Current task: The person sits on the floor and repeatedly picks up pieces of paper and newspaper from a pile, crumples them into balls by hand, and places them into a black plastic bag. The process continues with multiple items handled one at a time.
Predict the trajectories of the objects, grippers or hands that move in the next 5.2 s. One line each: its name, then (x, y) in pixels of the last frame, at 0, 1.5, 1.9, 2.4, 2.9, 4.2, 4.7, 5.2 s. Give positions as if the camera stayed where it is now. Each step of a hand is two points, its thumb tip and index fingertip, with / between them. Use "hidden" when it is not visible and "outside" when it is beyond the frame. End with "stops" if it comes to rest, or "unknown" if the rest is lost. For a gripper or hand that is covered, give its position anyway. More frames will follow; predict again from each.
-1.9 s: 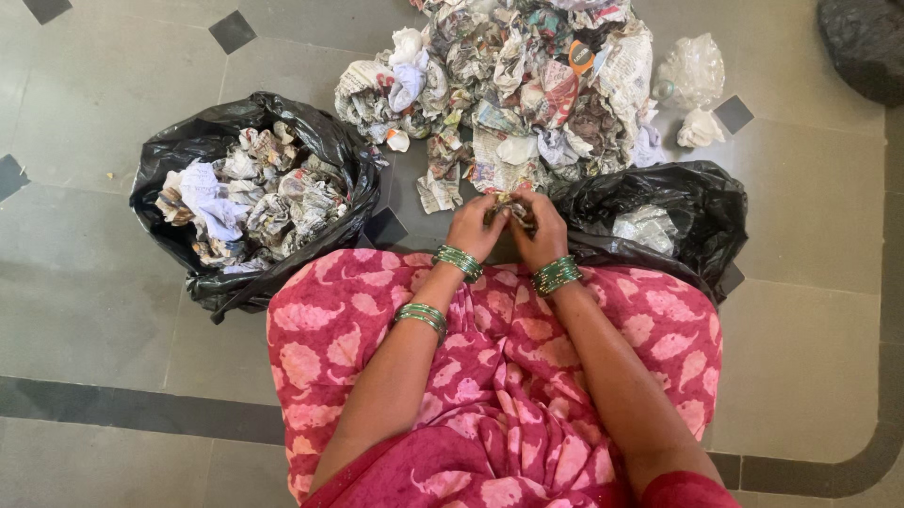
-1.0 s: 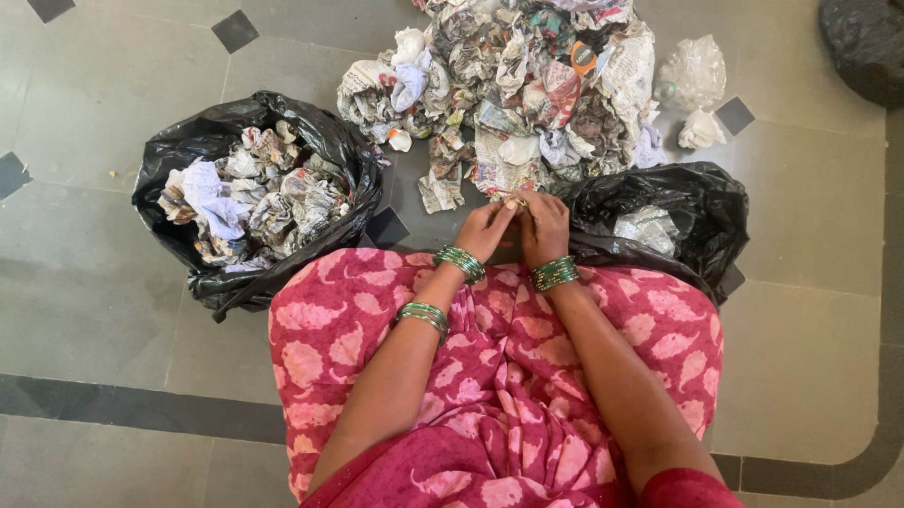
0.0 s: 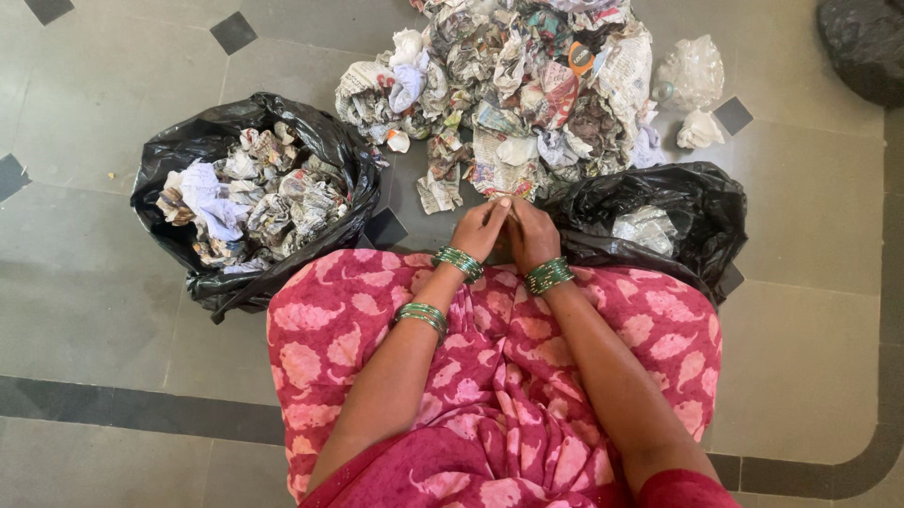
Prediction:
left hand: (506, 202)/(508, 204) (505, 202)/(500, 213) (505, 203)/(498, 214) (504, 204)/(496, 213) (509, 205)/(502, 199) (498, 198)/(490, 191) (505, 202)/(496, 194) (501, 202)/(489, 188)
right hand: (511, 214)/(507, 196) (515, 206)/(517, 210) (513, 207)/(515, 213) (513, 207)/(516, 217) (519, 202)/(517, 212) (504, 215)/(503, 188) stops

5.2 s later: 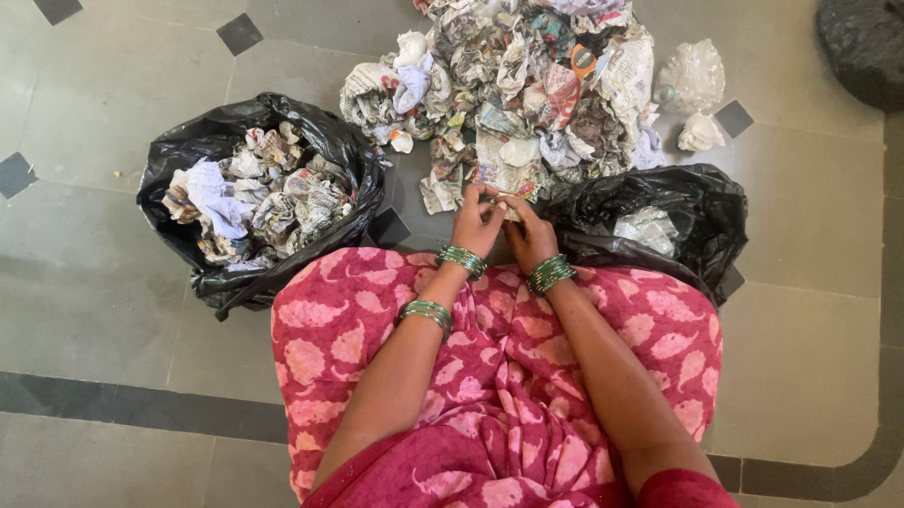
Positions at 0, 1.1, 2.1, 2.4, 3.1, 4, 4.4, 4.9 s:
small brownish newspaper scrap: (506, 210) (474, 201) (261, 212) (271, 234) hidden hidden hidden hidden
left hand: (502, 205)/(491, 191) (485, 189)/(475, 179) (273, 203)/(266, 195) (286, 234)/(274, 234) (391, 194)/(383, 188) (493, 219)/(476, 184) (492, 219)/(480, 184) (489, 203)/(478, 179)
right hand: (507, 223)/(505, 196) (501, 227)/(509, 182) (503, 229)/(502, 189) (505, 231)/(501, 189) (507, 229)/(504, 197) (518, 200)/(518, 174) (508, 196)/(513, 172) (517, 201)/(522, 169)

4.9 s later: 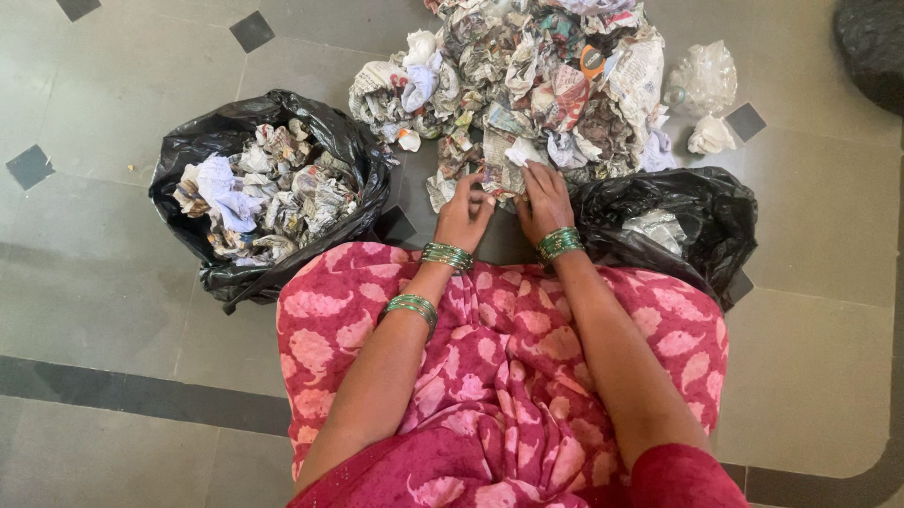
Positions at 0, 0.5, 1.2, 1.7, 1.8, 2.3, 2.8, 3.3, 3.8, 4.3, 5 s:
white paper piece: (523, 152) (496, 203) (493, 205) (469, 203) (466, 203) (491, 224) (504, 211) (493, 214) (502, 215) (505, 211) (512, 200)
left hand: (491, 201)/(480, 176) (489, 199)/(490, 196) (483, 192)/(485, 195) (441, 171)/(445, 173) (437, 168)/(440, 167) (492, 190)/(491, 184) (489, 192)/(471, 195) (477, 189)/(476, 177) (501, 214)/(488, 194) (496, 218)/(489, 201) (491, 208)/(499, 195)
right hand: (520, 199)/(525, 167) (511, 254)/(497, 228) (505, 222)/(503, 212) (495, 243)/(493, 232) (497, 246)/(495, 232) (501, 221)/(508, 191) (531, 201)/(529, 210) (503, 221)/(507, 196) (528, 217)/(509, 207) (507, 218)/(525, 204) (513, 209)/(520, 203)

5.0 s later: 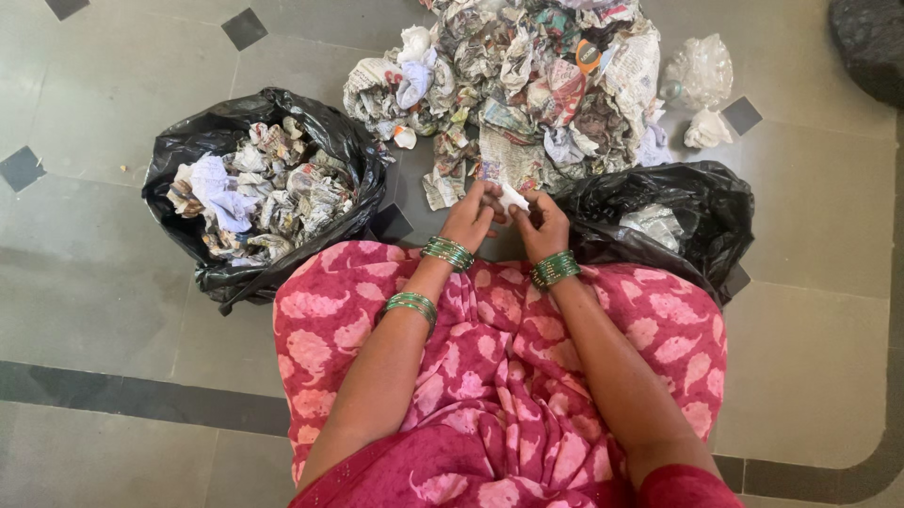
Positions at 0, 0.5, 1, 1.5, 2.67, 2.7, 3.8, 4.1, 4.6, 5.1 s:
white paper piece: (511, 199) (497, 203) (500, 207) stops
right hand: (513, 208)/(519, 202) (507, 211)/(505, 207) (505, 212)/(510, 202) (505, 225)/(497, 206) (505, 213)/(511, 208) (504, 214)/(510, 208) (504, 215)/(510, 210) (503, 218)/(506, 211) (499, 219)/(503, 206) (502, 215)/(505, 200)

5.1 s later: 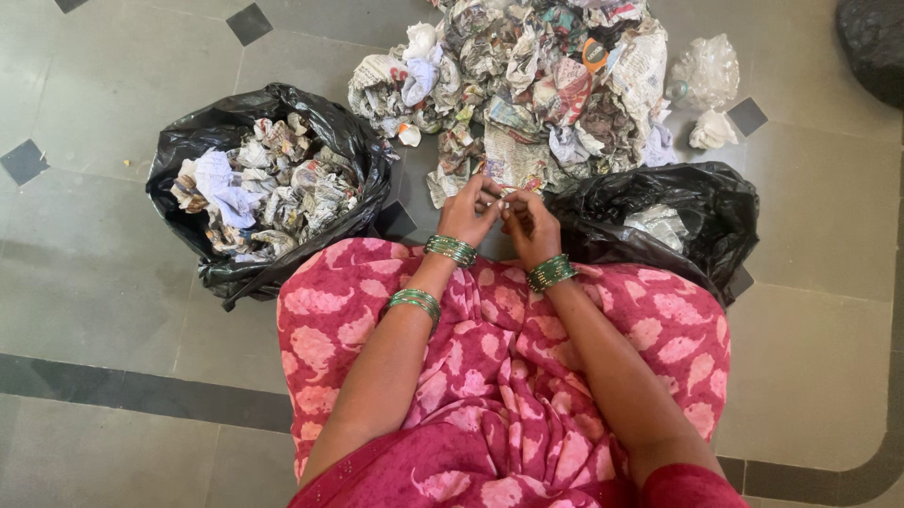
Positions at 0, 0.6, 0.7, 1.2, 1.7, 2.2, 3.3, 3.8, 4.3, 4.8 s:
white paper piece: (504, 209) (505, 200) (506, 201) (498, 203) (498, 206) (499, 206) (498, 208) (497, 207) (498, 207) (408, 190)
left hand: (500, 203)/(494, 190) (506, 200)/(501, 196) (509, 200)/(505, 192) (501, 196)/(497, 191) (503, 204)/(488, 198) (498, 204)/(496, 200) (493, 206)/(493, 198) (493, 206)/(494, 197) (498, 211)/(501, 200) (482, 185)/(482, 179)
right hand: (505, 212)/(508, 198) (507, 212)/(510, 212) (508, 211)/(513, 215) (495, 221)/(496, 206) (494, 222)/(506, 211) (502, 213)/(503, 217) (503, 207)/(502, 222) (500, 209)/(501, 212) (503, 208)/(509, 218) (504, 205)/(498, 209)

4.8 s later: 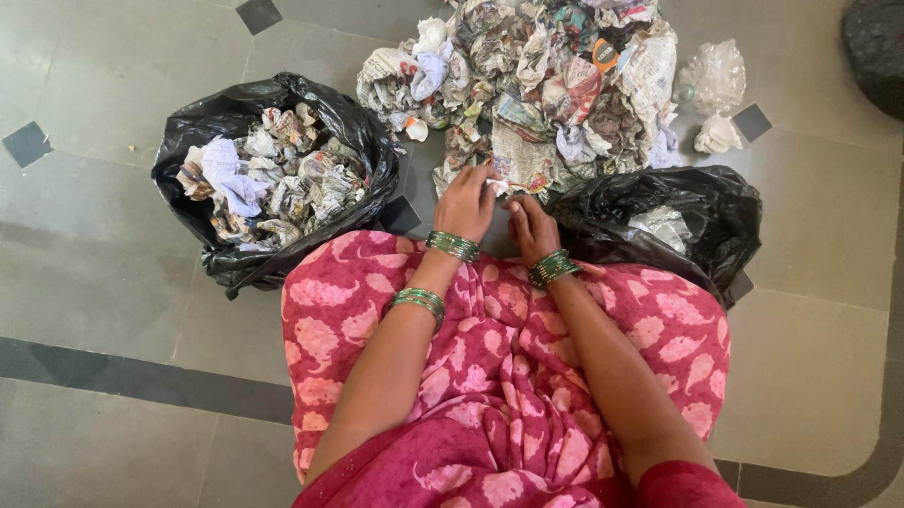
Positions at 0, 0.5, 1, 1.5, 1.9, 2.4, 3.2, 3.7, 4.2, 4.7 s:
white paper piece: (420, 184) (308, 157) (288, 182) (268, 206) stops
newspaper sheet with red print: (523, 161) (523, 161) (523, 161) (523, 161) (523, 161) (523, 166) (504, 187) (504, 196) stops
left hand: (494, 183)/(494, 176) (298, 157)/(291, 150) (265, 193)/(266, 190) (404, 176)/(400, 161) (501, 207)/(493, 187) (490, 184)/(480, 174) (484, 201)/(475, 168) (505, 191)/(505, 179) (501, 189)/(502, 180) (464, 163)/(464, 157)
right hand: (513, 203)/(507, 208) (514, 205)/(507, 203) (514, 206)/(507, 204) (512, 209)/(511, 197) (506, 226)/(501, 199) (518, 207)/(515, 192) (502, 229)/(501, 218) (513, 214)/(535, 171) (526, 208)/(536, 194) (540, 200)/(552, 192)

